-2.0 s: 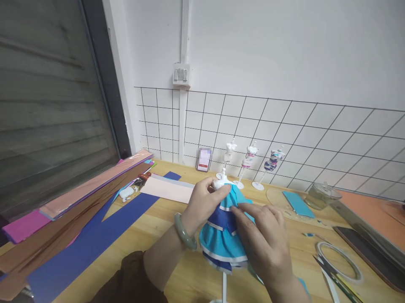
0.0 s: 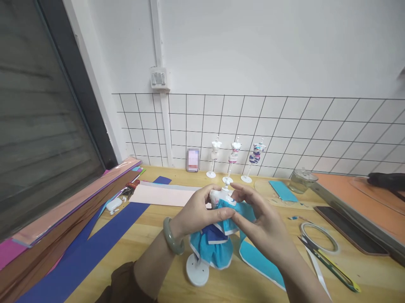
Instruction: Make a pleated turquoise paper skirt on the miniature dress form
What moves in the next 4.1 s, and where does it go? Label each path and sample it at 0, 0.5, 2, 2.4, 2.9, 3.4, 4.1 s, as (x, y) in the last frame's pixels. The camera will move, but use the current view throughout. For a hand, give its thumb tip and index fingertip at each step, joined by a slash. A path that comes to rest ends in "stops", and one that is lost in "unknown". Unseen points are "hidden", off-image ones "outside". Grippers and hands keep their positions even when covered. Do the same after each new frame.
miniature dress form with tiered blue skirt: (213, 235) (209, 236) (206, 250) (203, 253) (201, 253) (201, 238) (211, 230)
turquoise paper strip with white trim: (248, 236) (245, 229) (242, 242) (239, 240) (239, 244) (242, 253) (248, 248)
left hand: (235, 212)/(228, 197) (230, 214)/(227, 199) (211, 226)/(231, 195) (208, 227)/(233, 199) (206, 227)/(232, 199) (214, 220)/(226, 189) (224, 213)/(221, 180)
right hand: (231, 208)/(231, 186) (238, 212)/(233, 192) (221, 224)/(225, 227) (224, 224)/(224, 228) (223, 229)/(225, 233) (225, 231)/(227, 238) (229, 219)/(223, 220)

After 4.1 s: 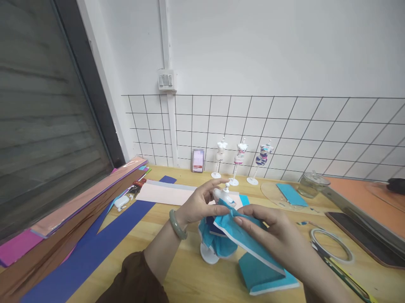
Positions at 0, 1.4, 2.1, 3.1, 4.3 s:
turquoise paper strip with white trim: (254, 250) (261, 254) (262, 253) (262, 254) (258, 253)
left hand: (230, 213)/(227, 181) (230, 214)/(231, 187) (229, 211)/(228, 187) (232, 211)/(233, 183) (232, 212)/(235, 184)
right hand: (235, 219)/(228, 221) (238, 212)/(234, 216) (240, 212)/(235, 216) (239, 208)/(238, 214) (241, 214)/(233, 216)

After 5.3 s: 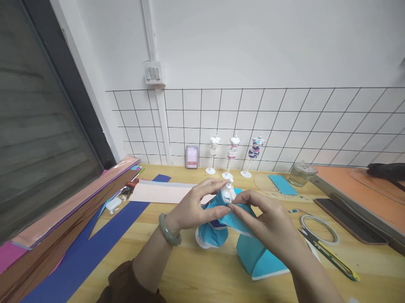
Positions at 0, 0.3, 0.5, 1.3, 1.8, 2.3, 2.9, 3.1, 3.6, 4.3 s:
miniature dress form with tiered blue skirt: (216, 224) (214, 221) (211, 214) (205, 223) (208, 229) stops
turquoise paper strip with white trim: (254, 247) (253, 246) (244, 232) (223, 205) (233, 234) (238, 230) (241, 238) (241, 235) (238, 234) (237, 234)
left hand: (228, 212)/(233, 182) (226, 201)/(227, 181) (219, 187)/(214, 172) (214, 183)/(211, 176) (217, 200)/(223, 181) (214, 199)/(221, 181) (217, 200)/(228, 183) (218, 200)/(229, 183) (223, 205)/(233, 183) (223, 205)/(233, 184)
right hand: (233, 205)/(233, 208) (233, 207)/(232, 200) (229, 211)/(227, 199) (226, 221)/(211, 219) (232, 195)/(229, 203) (227, 212)/(228, 219) (226, 207)/(228, 216) (226, 205)/(227, 213) (227, 204)/(228, 210) (225, 207)/(226, 213)

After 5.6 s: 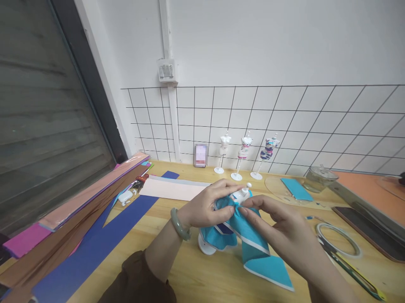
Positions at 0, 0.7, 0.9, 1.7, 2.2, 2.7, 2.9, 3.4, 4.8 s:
left hand: (235, 212)/(252, 189) (238, 214)/(253, 189) (241, 215)/(254, 190) (239, 203)/(250, 185) (240, 204)/(251, 190) (241, 205)/(251, 188) (239, 206)/(255, 194) stops
right hand: (242, 210)/(239, 212) (244, 208)/(242, 212) (244, 207)/(242, 210) (247, 207)/(243, 208) (247, 211)/(248, 218) (247, 208)/(250, 217) (248, 208)/(250, 217) (246, 210)/(245, 215) (245, 213)/(236, 212)

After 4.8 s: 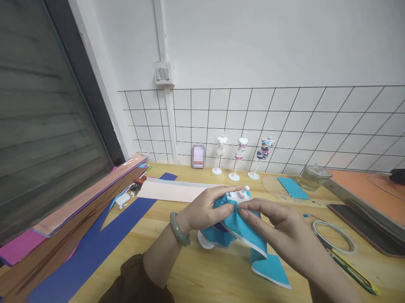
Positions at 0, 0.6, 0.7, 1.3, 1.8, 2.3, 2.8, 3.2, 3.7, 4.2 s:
miniature dress form with tiered blue skirt: (220, 226) (222, 224) (223, 226) (226, 227) (227, 228) (219, 217) (214, 214) (214, 216) (214, 219) (215, 220)
turquoise paper strip with white trim: (252, 237) (258, 244) (259, 243) (261, 241) (258, 239) (246, 215) (227, 199) (227, 195) (236, 217) (241, 222)
left hand: (236, 208)/(245, 186) (236, 206)/(246, 186) (236, 206)/(245, 185) (237, 207)/(246, 186) (242, 206)/(248, 190) (228, 188)/(233, 182) (220, 184)/(217, 197) (221, 186)/(221, 196) (222, 191)/(229, 192) (223, 194)/(232, 183)
right hand: (240, 212)/(232, 212) (241, 210)/(235, 211) (241, 209)/(234, 210) (244, 207)/(242, 210) (242, 204)/(247, 212) (237, 220)/(231, 201) (228, 211)/(224, 219) (219, 213)/(212, 212) (237, 197)/(236, 198) (233, 204)/(240, 213)

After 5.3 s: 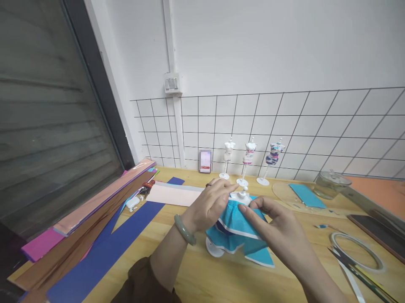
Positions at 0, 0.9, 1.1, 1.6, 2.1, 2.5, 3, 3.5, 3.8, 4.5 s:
miniature dress form with tiered blue skirt: (225, 226) (226, 225) (226, 225) (229, 226) (232, 231) (231, 230) (232, 231) (232, 231) (231, 232) (222, 220)
turquoise paper strip with white trim: (249, 231) (251, 230) (251, 230) (256, 237) (258, 242) (259, 242) (257, 240) (255, 235) (255, 236) (243, 210)
left hand: (230, 196)/(243, 189) (233, 199)/(236, 191) (234, 200)/(237, 192) (237, 204)/(238, 194) (241, 214)/(241, 197) (241, 214)/(242, 197) (242, 211)/(242, 198) (243, 206)/(242, 199) (241, 203)/(240, 199) (227, 192)/(226, 189)
right hand: (241, 205)/(251, 218) (244, 207)/(247, 213) (248, 206)/(247, 211) (248, 209)/(241, 210) (249, 210)/(241, 210) (250, 209)/(242, 209) (249, 207)/(246, 211) (249, 206)/(247, 211) (248, 208)/(246, 208) (246, 218)/(231, 210)

